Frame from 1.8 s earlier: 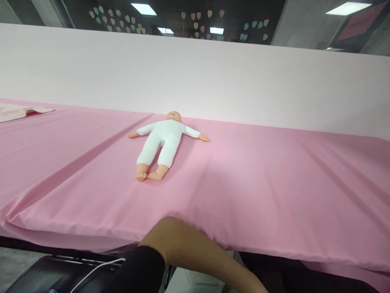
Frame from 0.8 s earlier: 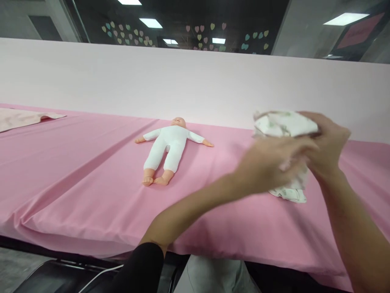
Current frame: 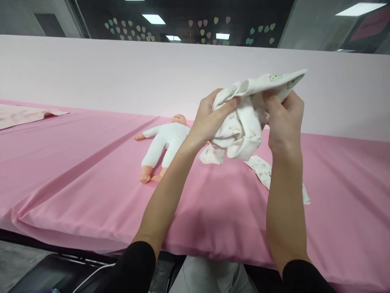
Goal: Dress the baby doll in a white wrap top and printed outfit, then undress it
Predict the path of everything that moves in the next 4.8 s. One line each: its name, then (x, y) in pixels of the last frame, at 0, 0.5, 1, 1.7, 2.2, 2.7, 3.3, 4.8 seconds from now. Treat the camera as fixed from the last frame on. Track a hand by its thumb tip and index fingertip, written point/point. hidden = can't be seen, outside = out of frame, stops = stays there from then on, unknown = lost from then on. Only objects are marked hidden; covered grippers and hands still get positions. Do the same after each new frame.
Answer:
white printed long-sleeved wrap top: (243, 118) (255, 139) (219, 149) (214, 150) (226, 171) (208, 131) (234, 146) (229, 152)
left hand: (240, 97)/(237, 103) (250, 101)/(242, 114) (226, 98)/(221, 109) (218, 119)/(230, 107) (226, 99)/(229, 106) (195, 85)/(198, 86) (236, 119)/(238, 102) (246, 105)/(225, 122)
right hand: (264, 90)/(263, 91) (288, 101)/(289, 93) (233, 123)/(230, 119) (216, 120)/(215, 118) (213, 150)/(211, 141) (231, 131)/(226, 129) (235, 114)/(242, 91) (240, 113)/(235, 106)

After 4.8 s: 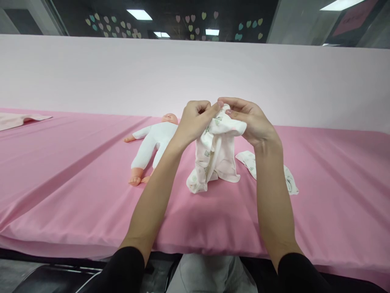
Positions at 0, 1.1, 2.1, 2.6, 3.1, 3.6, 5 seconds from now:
white printed long-sleeved wrap top: (215, 149) (206, 141) (217, 145) (189, 140) (197, 150) (192, 138) (189, 139)
left hand: (227, 101)/(209, 119) (180, 107)/(192, 105) (200, 124)/(202, 106) (199, 88)/(195, 101) (204, 105)/(203, 112) (187, 94)/(178, 108) (175, 98)/(176, 93)
right hand: (223, 110)/(218, 103) (239, 104)/(232, 106) (244, 103)/(234, 98) (211, 143)/(213, 138) (192, 142)/(192, 135) (209, 126)/(213, 123) (218, 123)/(212, 122)

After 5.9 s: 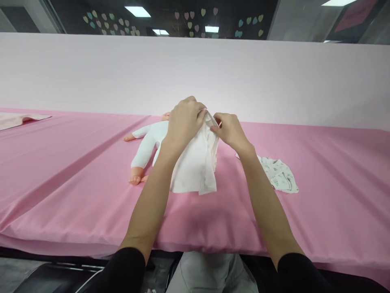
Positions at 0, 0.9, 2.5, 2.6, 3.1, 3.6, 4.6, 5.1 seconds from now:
baby doll with white cloth body: (159, 135) (159, 135) (159, 135) (159, 135) (159, 135) (159, 135) (166, 131) (153, 121)
white printed long-sleeved wrap top: (197, 160) (203, 141) (210, 177) (210, 174) (211, 166) (211, 161) (183, 159) (183, 159)
left hand: (205, 109)/(207, 112) (169, 98)/(176, 95) unknown
right hand: (213, 126)/(214, 128) (233, 112)/(229, 111) (240, 152)/(236, 151) (238, 151)/(235, 150) (236, 144)/(237, 144) (234, 140)/(235, 141) (180, 137)/(180, 139) (168, 127)/(172, 129)

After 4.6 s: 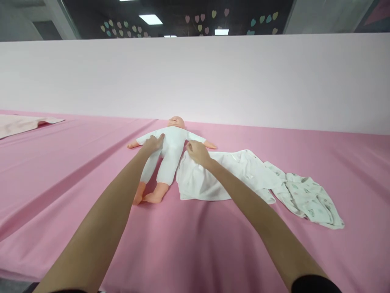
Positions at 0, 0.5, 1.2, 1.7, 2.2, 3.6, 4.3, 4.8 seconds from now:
baby doll with white cloth body: (172, 142) (169, 137) (236, 162) (234, 168) (233, 168) (244, 170) stops
white printed long-sleeved wrap top: (230, 171) (230, 171) (230, 171) (230, 171) (230, 171) (200, 175) (196, 189) (196, 170)
right hand: (188, 145)/(188, 148) (176, 134)/(180, 136) (248, 150)/(236, 155) (245, 157)/(237, 163) (243, 151)/(242, 148) (198, 150)/(206, 150) (193, 159)/(194, 155) unknown

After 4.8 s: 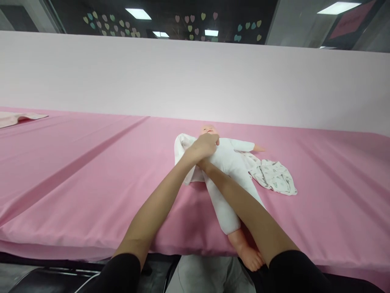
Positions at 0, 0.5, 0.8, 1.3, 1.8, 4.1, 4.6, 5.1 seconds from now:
baby doll with white cloth body: (226, 156) (228, 155) (223, 160) (222, 158) (224, 157) (215, 154) (210, 155) (211, 155)
white printed long-sleeved wrap top: (186, 152) (193, 161) (196, 167) (203, 162) (203, 167) (195, 160) (191, 160) (190, 160)
left hand: (210, 146)/(217, 145) (192, 140)/(193, 141) (198, 150)/(199, 151) (199, 161)/(198, 148) (202, 160)/(207, 141) (235, 146)/(240, 138) (232, 145)/(234, 138) (232, 144)/(233, 138)

